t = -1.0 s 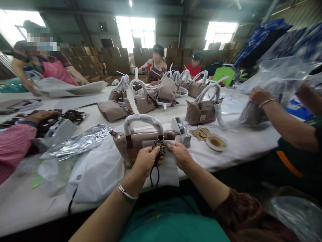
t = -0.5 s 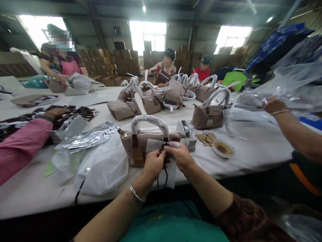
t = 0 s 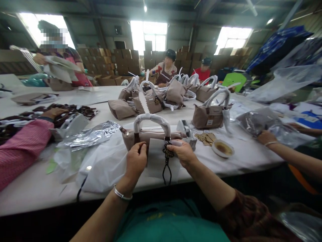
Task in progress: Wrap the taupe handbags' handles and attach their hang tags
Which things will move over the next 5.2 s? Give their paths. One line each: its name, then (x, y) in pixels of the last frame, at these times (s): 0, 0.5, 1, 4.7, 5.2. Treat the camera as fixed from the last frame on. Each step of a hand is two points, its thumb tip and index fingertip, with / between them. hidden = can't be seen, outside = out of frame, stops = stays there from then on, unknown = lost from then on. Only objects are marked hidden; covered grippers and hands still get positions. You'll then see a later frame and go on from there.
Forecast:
white foam wrapping sheet: (160, 160) (173, 171) (171, 171) hidden hidden
left hand: (147, 146)/(147, 144) (171, 151)/(169, 157) (172, 151)/(171, 152) unknown

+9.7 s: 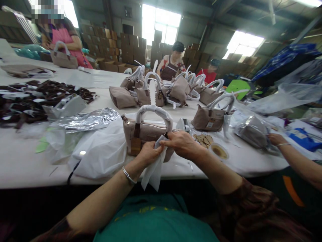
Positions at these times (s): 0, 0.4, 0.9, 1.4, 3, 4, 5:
white foam wrapping sheet: (155, 165) (153, 167) (154, 167) (156, 168) (159, 165) (161, 159) (159, 161)
left hand: (167, 145)/(163, 151) (165, 149)/(163, 153) (165, 147)/(163, 152) (163, 148)/(163, 152) (168, 146)/(165, 150) (164, 165)/(163, 165) (159, 168)/(158, 170)
right hand: (170, 144)/(161, 143) (167, 138)/(162, 141) (168, 142)/(168, 143) (162, 144)/(163, 144) (167, 145)/(166, 149) (162, 165)/(158, 165) unknown

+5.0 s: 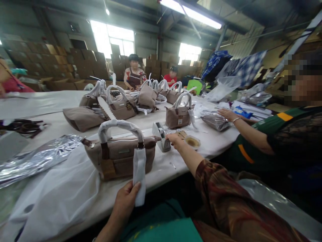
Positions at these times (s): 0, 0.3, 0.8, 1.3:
left hand: (140, 183)/(142, 185) (140, 183)/(141, 184) (140, 184)/(141, 189) (138, 188)/(141, 193)

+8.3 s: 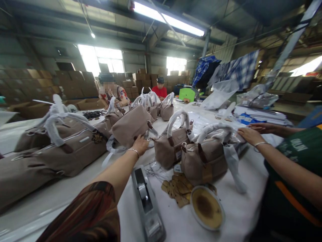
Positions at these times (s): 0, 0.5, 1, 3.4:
taupe handbag with dark corded charm: (78, 149) (112, 128) hidden outside
taupe handbag with white-wrapped handles: (132, 126) (134, 135) stops
left hand: (147, 145)/(151, 143) (110, 104)/(109, 109) unknown
right hand: (241, 130)/(240, 134) (248, 131)/(244, 133) outside outside

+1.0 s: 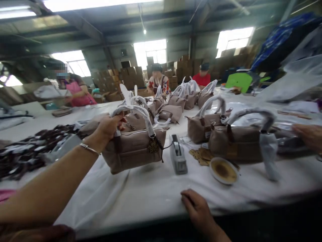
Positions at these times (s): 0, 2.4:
right hand: (181, 201)/(177, 199) (151, 183)/(148, 180)

